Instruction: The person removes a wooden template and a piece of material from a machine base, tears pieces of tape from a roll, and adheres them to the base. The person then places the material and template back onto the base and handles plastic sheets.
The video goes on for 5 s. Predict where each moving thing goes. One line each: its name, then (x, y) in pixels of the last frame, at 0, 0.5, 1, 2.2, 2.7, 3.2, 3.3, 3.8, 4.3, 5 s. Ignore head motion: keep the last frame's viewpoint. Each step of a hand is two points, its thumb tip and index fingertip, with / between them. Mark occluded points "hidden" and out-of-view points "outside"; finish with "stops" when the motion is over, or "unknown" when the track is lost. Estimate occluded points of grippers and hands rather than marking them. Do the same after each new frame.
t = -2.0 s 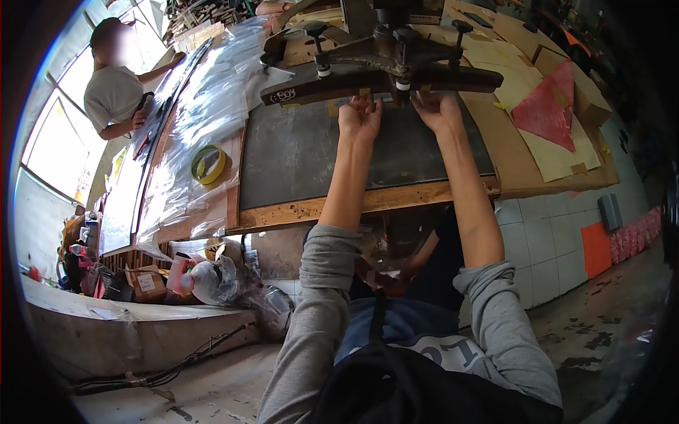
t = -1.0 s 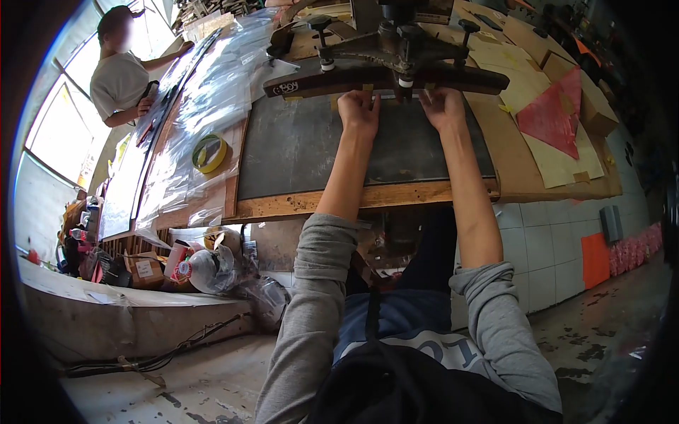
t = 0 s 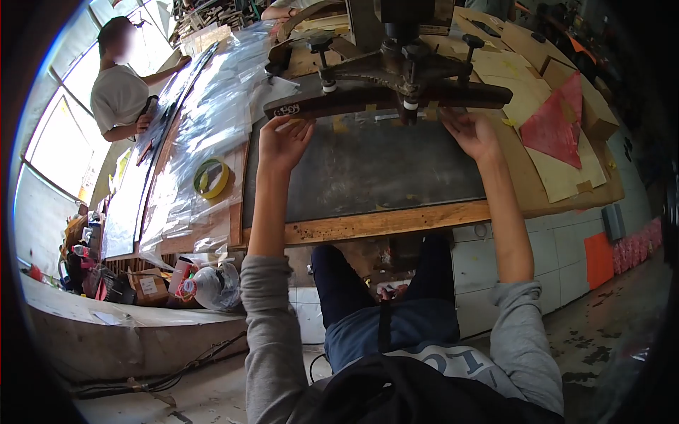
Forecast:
left hand: (286, 117)/(301, 113) (331, 204)/(321, 172) (322, 196)/(311, 173) stops
right hand: (459, 118)/(452, 107) (439, 133)/(443, 117) (425, 136)/(434, 118) (363, 183)/(353, 169) (362, 182)/(353, 169) (363, 182)/(354, 169) (362, 182)/(353, 169) (363, 183)/(353, 169) (363, 184)/(354, 171) (540, 134)/(543, 128)

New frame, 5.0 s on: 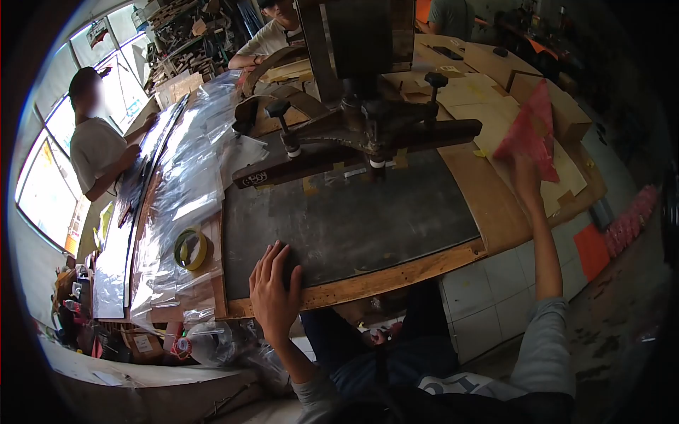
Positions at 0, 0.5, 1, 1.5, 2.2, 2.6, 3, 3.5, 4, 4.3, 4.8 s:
red sheet of material: (529, 135) (536, 106) (563, 148) (417, 153) (368, 241) (356, 218) (347, 212) (354, 209) (350, 206) (352, 209) (360, 208)
left hand: (296, 268)/(285, 248) (404, 272)/(400, 239) (445, 212)/(440, 174) (250, 208)/(247, 161) (277, 312)/(280, 300) (272, 289)/(279, 267) (257, 276)/(265, 252) (264, 273)/(273, 249) (271, 271)/(272, 248) (284, 274)/(272, 249) (282, 272)/(272, 249)

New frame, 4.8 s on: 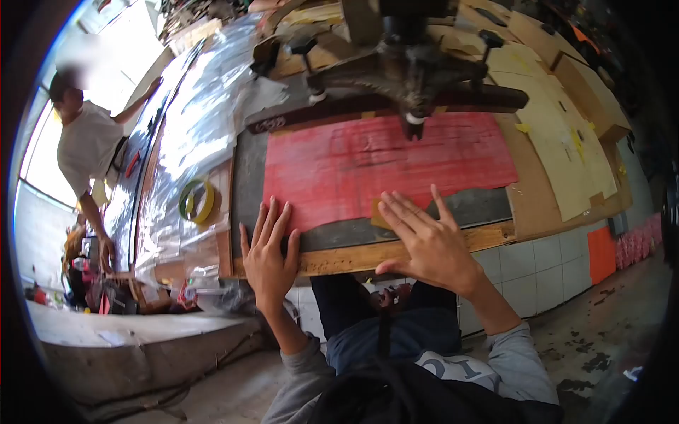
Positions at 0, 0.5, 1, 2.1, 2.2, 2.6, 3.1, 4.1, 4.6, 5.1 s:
cream template board with tape patches: (554, 132) (554, 132) (556, 107) (571, 212) (574, 214) (536, 251) (428, 253) (385, 186) (380, 177) (380, 179)
right hand: (377, 274)/(383, 204) (555, 193)/(572, 173) (589, 147)/(587, 140) (607, 319)/(611, 307) (607, 326)/(613, 313) (601, 317)/(598, 303) (584, 277)/(586, 256) (534, 171)/(538, 169) (527, 162)/(531, 164) (526, 163)/(530, 162)

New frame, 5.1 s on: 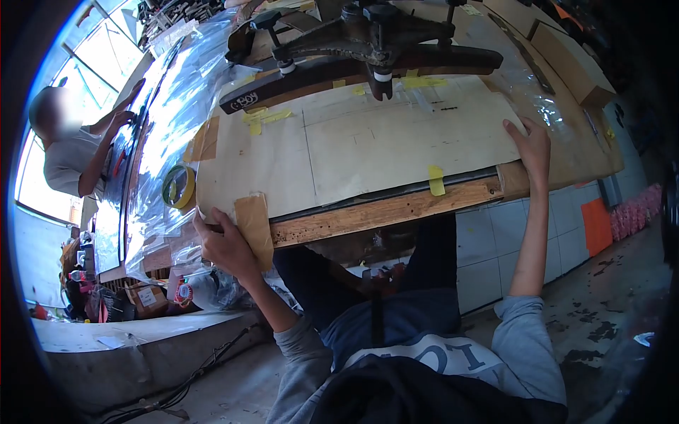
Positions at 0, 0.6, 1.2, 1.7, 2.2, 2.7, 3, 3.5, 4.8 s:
left hand: (214, 209)/(198, 209) (213, 207)/(195, 205) (211, 206)/(195, 205) (210, 214)/(194, 213) (209, 214)/(195, 212) (209, 216)/(195, 213) (207, 219)/(196, 216) (210, 219)/(195, 215) (204, 184)/(198, 166)

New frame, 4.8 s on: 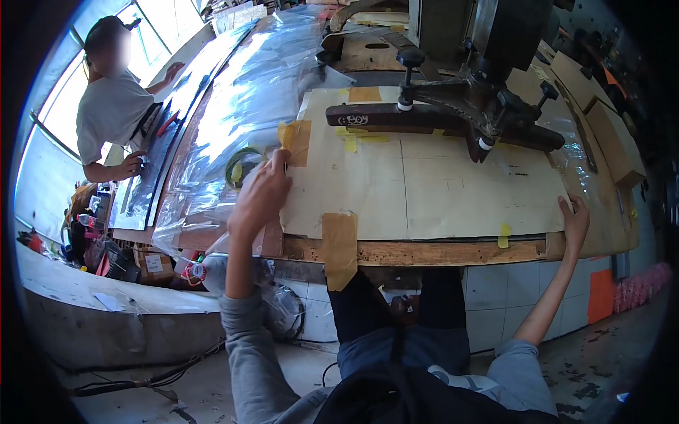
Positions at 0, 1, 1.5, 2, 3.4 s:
left hand: (285, 181)/(283, 160) (295, 126)/(301, 112) (373, 227)/(377, 188) (480, 250)/(507, 220) (478, 254)/(514, 244)
right hand: (562, 198)/(566, 194) (562, 199)/(565, 196) (548, 217)/(559, 208) (510, 251)/(511, 245) (520, 242)/(514, 226)

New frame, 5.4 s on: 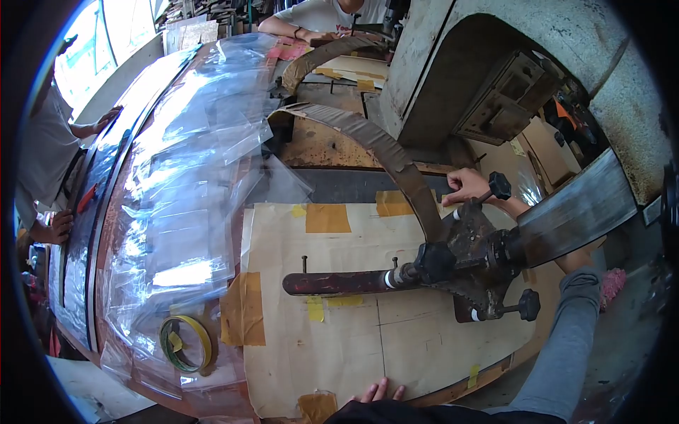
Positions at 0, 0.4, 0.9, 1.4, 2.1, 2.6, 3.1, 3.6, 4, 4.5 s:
clear plastic strip: (542, 247) (542, 247) (542, 247) (541, 251) (574, 269) (500, 391) outside outside outside outside
left hand: (394, 407)/(394, 384) (403, 401)/(399, 377) (381, 408)/(400, 388) (379, 405)/(403, 388) (379, 410)/(404, 390) (505, 419)/(506, 397) outside outside unknown
right hand: (443, 203)/(463, 189) (442, 199)/(461, 190) (472, 201)/(479, 199) (548, 237)/(550, 234) (603, 268)/(602, 264) (540, 408)/(522, 399) outside (395, 408)/(394, 390) (425, 390)/(420, 369) (420, 369)/(417, 364)

